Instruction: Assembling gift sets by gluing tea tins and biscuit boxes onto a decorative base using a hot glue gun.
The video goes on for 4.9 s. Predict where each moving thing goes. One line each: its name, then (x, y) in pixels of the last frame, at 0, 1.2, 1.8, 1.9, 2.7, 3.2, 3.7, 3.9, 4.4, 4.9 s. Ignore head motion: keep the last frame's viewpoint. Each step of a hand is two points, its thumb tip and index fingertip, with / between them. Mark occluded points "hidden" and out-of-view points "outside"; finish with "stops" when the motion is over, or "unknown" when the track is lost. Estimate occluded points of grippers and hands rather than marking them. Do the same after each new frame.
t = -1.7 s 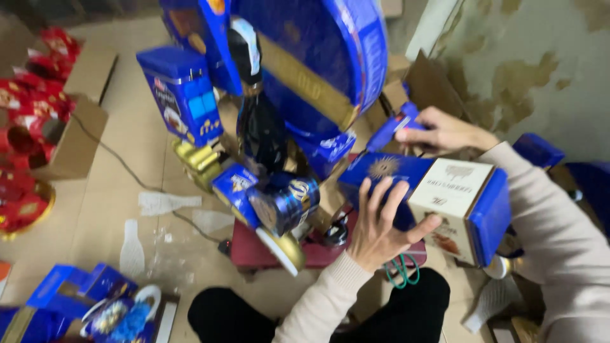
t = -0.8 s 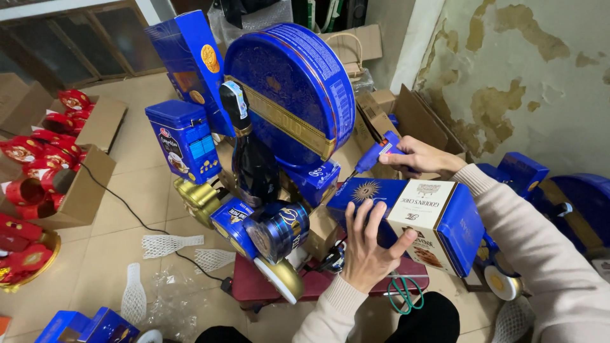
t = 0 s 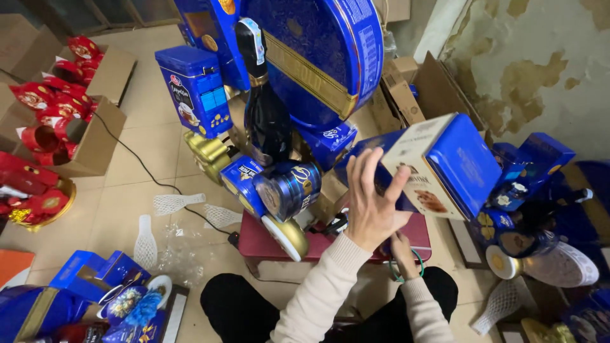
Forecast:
tall blue and cream cookie tin: (421, 170) (405, 146) (405, 151) (405, 149) (405, 148) (415, 148) (406, 105) (406, 102) (402, 105) (401, 110)
blue hot glue gun: (386, 248) (371, 232) stops
gift set base with blue tins and bottle: (272, 145) (272, 145) (272, 145) (272, 145) (272, 145) (282, 145) (274, 157) (272, 161) (276, 154) (276, 154)
left hand: (407, 187)/(411, 166) (353, 214)/(351, 206) (358, 217)/(350, 216) (359, 221)/(351, 217) (203, 203)/(194, 199) (214, 175)/(221, 170) (223, 208)/(216, 199) (229, 222)/(218, 216) (344, 175)/(340, 135) (355, 141)/(343, 129)
right hand: (384, 229)/(382, 229) (362, 204)/(400, 175) (360, 204)/(397, 175) (360, 203)/(396, 176) (362, 204)/(389, 179) (368, 199)/(392, 182) (379, 160)/(387, 140) (377, 160)/(386, 142) (373, 161)/(382, 143) (372, 159)/(381, 142)

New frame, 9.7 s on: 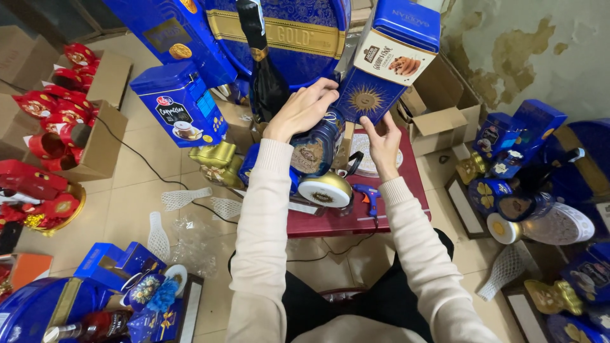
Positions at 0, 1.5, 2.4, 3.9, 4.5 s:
dark blue teardrop-shaped jar: (315, 148) (315, 148) (322, 140) (319, 130) (318, 136)
left hand: (335, 93)/(337, 88) (332, 168)/(299, 121) (336, 158)/(320, 113) (339, 147)/(325, 109) (333, 151)/(324, 115)

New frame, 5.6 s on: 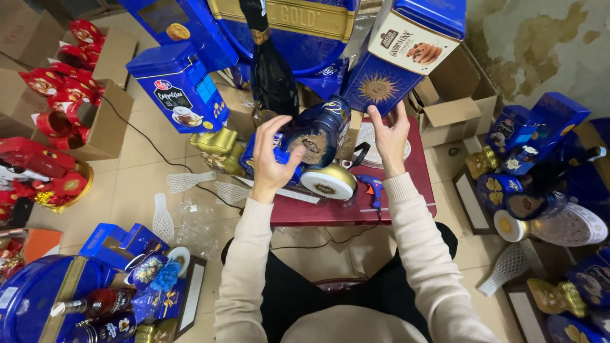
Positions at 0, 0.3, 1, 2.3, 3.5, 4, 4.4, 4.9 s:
tall blue and cream cookie tin: (402, 55) (406, 53) (409, 55) (409, 55) (409, 55) (415, 56) (414, 57) (401, 66)
dark blue teardrop-shaped jar: (318, 133) (318, 133) (324, 132) (336, 152) (410, 185) (421, 182) stops
left hand: (305, 146)/(289, 116) (285, 138)/(282, 123) (308, 106)/(260, 84) (300, 108)/(261, 95) (336, 128)/(316, 107) (348, 110)/(333, 88) (350, 114)/(325, 97) (224, 190)/(213, 182)
right hand: (367, 107)/(391, 88) (370, 109)/(398, 90) (312, 126)/(347, 102) (328, 176)/(373, 139) (427, 162)/(435, 161) (389, 104)/(411, 90) (389, 106)/(411, 91) (382, 182)/(381, 172)

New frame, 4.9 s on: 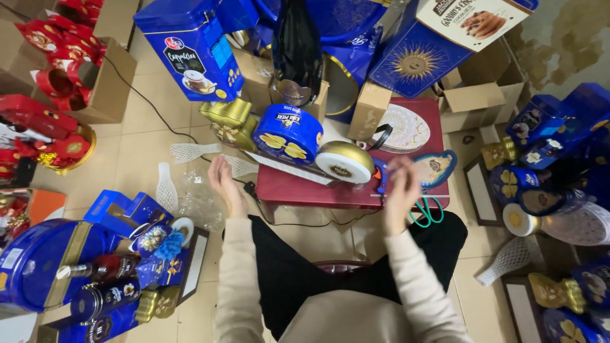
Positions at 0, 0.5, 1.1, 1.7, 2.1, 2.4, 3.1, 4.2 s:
blue hot glue gun: (379, 171) (379, 171) (379, 171) (388, 169) (416, 167) (412, 174) (380, 184) (385, 158)
gift set base with blue tins and bottle: (295, 81) (296, 84) (310, 93) stops
long translucent glue stick: (420, 193) (420, 193) (420, 193) (432, 192) (440, 191) (514, 198) (528, 221) (489, 201)
left hand: (231, 166)/(220, 157) (252, 164)/(235, 147) (283, 194)/(274, 189) (385, 191)/(388, 171) (403, 194)/(400, 179) (404, 200)/(392, 189) (389, 204)/(369, 198) (406, 196)/(386, 185)
right hand: (397, 167)/(397, 156) (352, 193)/(351, 174) (389, 196)/(388, 190) (418, 209)/(417, 207) (435, 203)/(434, 199) (484, 211)/(481, 202) (458, 202)/(454, 198) (409, 215)/(408, 203)

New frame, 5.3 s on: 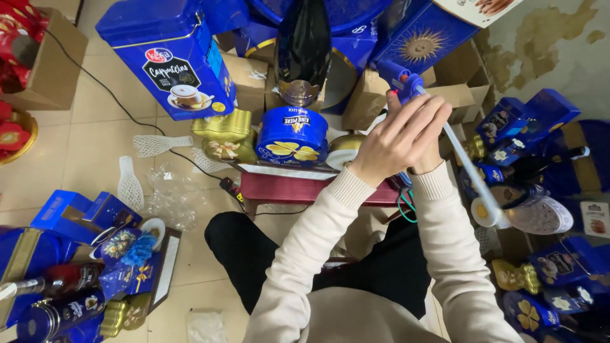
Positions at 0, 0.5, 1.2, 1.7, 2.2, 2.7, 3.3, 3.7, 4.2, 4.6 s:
tall blue and cream cookie tin: (438, 29) (438, 29) (438, 29) (438, 29) (438, 29) (438, 29) (438, 29) (438, 29) (446, 24) (448, 16)
blue hot glue gun: (402, 82) (394, 80) (393, 80) (393, 82) (386, 87) (425, 143) (387, 169) stops
long translucent glue stick: (467, 164) (451, 164) (446, 164) (437, 166) (426, 167) (486, 179) (411, 185) hidden hidden hidden
left hand: (441, 119)/(450, 102) (427, 121)/(436, 104) (419, 114)/(428, 104) (414, 115)/(423, 105) (414, 117)/(423, 105) (387, 176)/(388, 166) (335, 197)/(335, 190) (364, 102)/(340, 77) (350, 64)/(336, 52) (354, 62)/(348, 54)
right hand: (389, 100)/(401, 102) (385, 100)/(391, 104) (390, 105)/(399, 99) (392, 108)/(400, 96) (387, 109)/(389, 105) (435, 148)/(412, 153) (377, 173)/(380, 177) (400, 152)/(399, 162) (401, 58)/(422, 38) (400, 55)/(413, 41)

